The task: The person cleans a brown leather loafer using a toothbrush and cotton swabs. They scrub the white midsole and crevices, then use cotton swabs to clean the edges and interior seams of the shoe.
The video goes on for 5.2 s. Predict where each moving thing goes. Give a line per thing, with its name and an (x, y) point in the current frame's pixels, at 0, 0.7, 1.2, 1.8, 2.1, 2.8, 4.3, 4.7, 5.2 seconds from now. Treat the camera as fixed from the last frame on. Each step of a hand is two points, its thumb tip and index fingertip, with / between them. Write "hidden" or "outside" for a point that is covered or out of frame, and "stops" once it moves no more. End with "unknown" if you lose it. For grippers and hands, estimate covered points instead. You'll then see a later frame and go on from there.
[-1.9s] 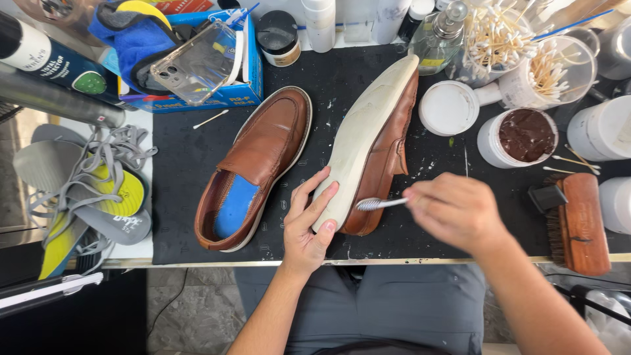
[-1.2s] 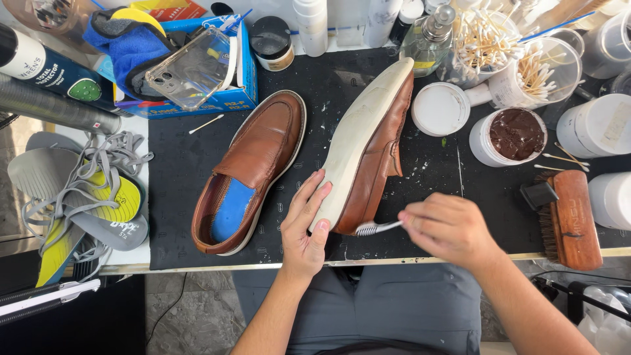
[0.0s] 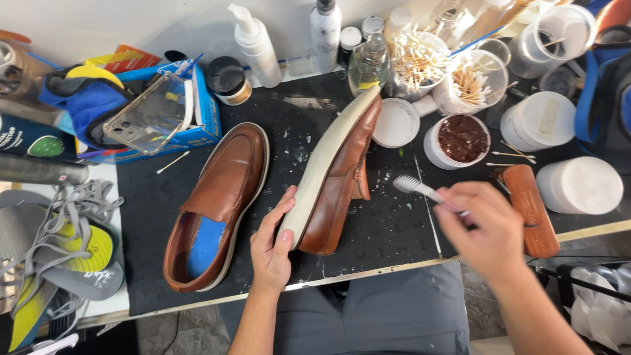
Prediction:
white and pink toothbrush: (441, 199) (383, 218) (400, 185) (486, 160) (506, 153) (393, 219) (379, 227) (497, 152) (495, 156)
left hand: (289, 229)/(292, 202) (290, 231)/(295, 201) (291, 230)/(296, 201) (290, 228)/(294, 200) (292, 227)/(294, 196) (296, 222)/(299, 194) (295, 224)/(302, 195) (282, 232)/(300, 195) (286, 226)/(286, 188)
right hand: (441, 208)/(443, 195) (385, 220)/(384, 213) (401, 191)/(404, 185) (482, 168)/(487, 155) (508, 162)/(509, 155) (393, 227)/(392, 211) (386, 231)/(382, 223) (497, 161)/(502, 152) (496, 166)/(500, 158)

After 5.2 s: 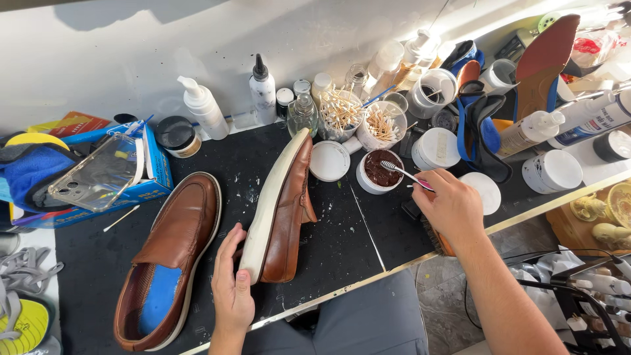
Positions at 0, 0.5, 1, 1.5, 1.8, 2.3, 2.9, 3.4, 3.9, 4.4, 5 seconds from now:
white and pink toothbrush: (414, 178) (346, 263) (338, 258) (342, 250) (342, 248) (333, 265) (409, 185) (417, 182) (364, 242) (336, 252) (335, 247)
left hand: (243, 266)/(240, 231) (265, 255)/(245, 220) (264, 248)/(233, 221) (263, 250)/(249, 231) (261, 250)/(253, 231) (263, 250)/(250, 230) (263, 249)/(253, 229) (262, 247)/(252, 229) stops
right hand: (416, 186)/(418, 180) (344, 266)/(343, 256) (338, 260)/(337, 252) (339, 255)/(340, 251) (338, 253)/(338, 247) (333, 265)/(332, 259) (407, 192)/(413, 186) (419, 188)/(421, 182) (364, 246)/(365, 238) (333, 258)/(334, 250) (332, 250)/(332, 242)

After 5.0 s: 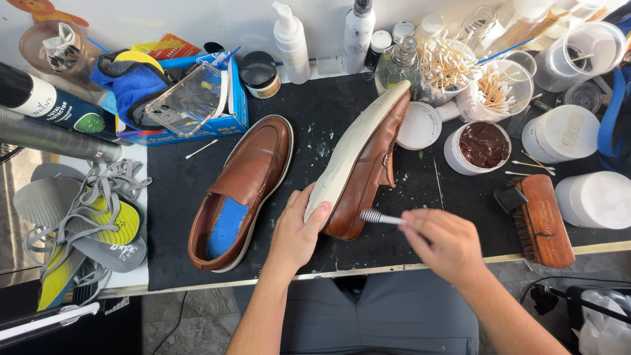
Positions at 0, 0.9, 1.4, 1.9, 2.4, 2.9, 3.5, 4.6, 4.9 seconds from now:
white and pink toothbrush: (406, 223) (407, 243) (413, 232) (403, 244) (408, 240) (412, 228) (423, 193) (405, 231) (418, 229)
left hand: (328, 201)/(319, 183) (324, 180)/(330, 201) (328, 178)/(325, 202) (330, 177)/(325, 200) (328, 178)/(326, 203) (331, 185)/(324, 198) (332, 199)/(320, 194) (327, 194)/(326, 194) (328, 186)/(328, 196)
right hand: (401, 226)/(405, 218) (407, 239)/(415, 236) (408, 235)/(415, 229) (402, 240)/(412, 239) (403, 240)/(410, 236) (406, 230)/(411, 221) (420, 205)/(424, 192) (402, 232)/(408, 223) (413, 228)/(421, 224)

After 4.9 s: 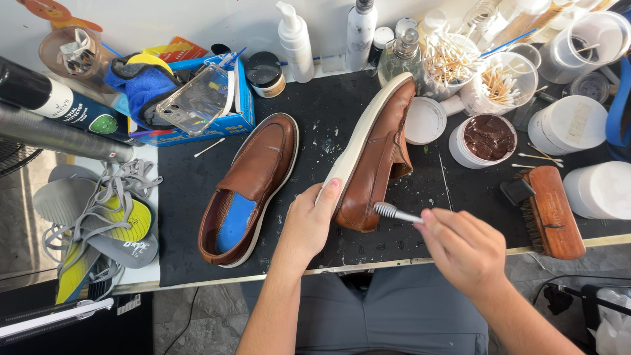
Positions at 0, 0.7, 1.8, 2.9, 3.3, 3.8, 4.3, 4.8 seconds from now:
white and pink toothbrush: (422, 221) (429, 191) (405, 212) (392, 237) (395, 239) (405, 223) (422, 189) (422, 190)
left hand: (333, 180)/(334, 191) (344, 189)/(336, 189) (352, 203)/(333, 185) (352, 208)/(336, 189) stops
right hand: (418, 221)/(425, 216) (426, 201)/(431, 188) (403, 220)/(407, 212) (393, 234)/(393, 228) (394, 238)/(397, 233) (405, 223)/(411, 221) (420, 196)/(423, 189) (420, 199)/(424, 195)

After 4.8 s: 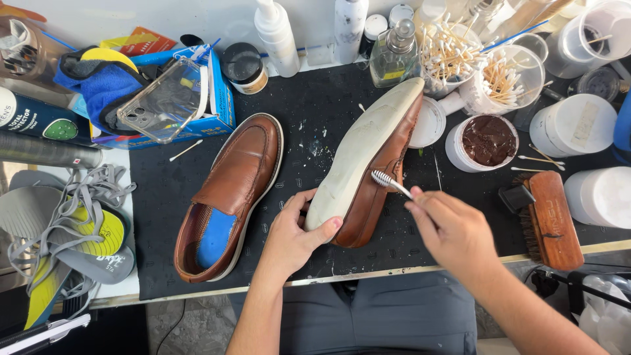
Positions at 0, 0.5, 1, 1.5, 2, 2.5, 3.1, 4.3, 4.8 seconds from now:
white and pink toothbrush: (412, 196) (403, 209) (398, 215) (397, 217) (402, 211) (406, 205) (399, 211) (403, 207) (395, 231)
right hand: (410, 206)/(414, 201) (401, 219)/(406, 213) (399, 224)/(402, 216) (396, 228)/(399, 220) (398, 220)/(403, 214) (403, 216)/(407, 209) (394, 221)/(398, 213) (401, 213)/(406, 216) (389, 237)/(394, 233)

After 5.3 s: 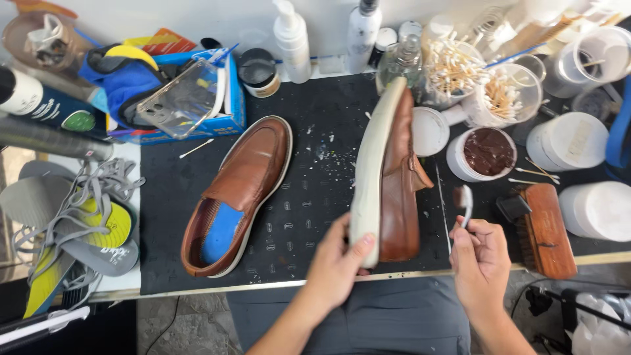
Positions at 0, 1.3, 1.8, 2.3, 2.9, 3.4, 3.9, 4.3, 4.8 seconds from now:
brown leather loafer with white sole: (389, 174) (379, 189) (363, 214) (337, 212) (344, 207) (343, 209) (347, 215) (360, 216) (360, 218)
white and pink toothbrush: (464, 223) (521, 192) (484, 188) (464, 193) (462, 203) stops
wooden cotton swab: hidden hidden hidden hidden hidden hidden (526, 89) (423, 195) (414, 195)
left hand: (368, 239)/(356, 219) (363, 252)/(336, 230) (322, 269)/(321, 209) (320, 262)/(290, 210) (350, 256)/(307, 180) (334, 254)/(308, 176) (336, 260)/(325, 177) (354, 274)/(344, 193) (353, 276)/(345, 197)
right hand: (461, 232)/(463, 222) (459, 214)/(480, 163) (431, 214)/(448, 165) (458, 208)/(456, 196) (498, 123)/(499, 119) (494, 74)/(502, 71) (536, 96)/(549, 101) (429, 207)/(430, 193) (419, 206)/(422, 195)

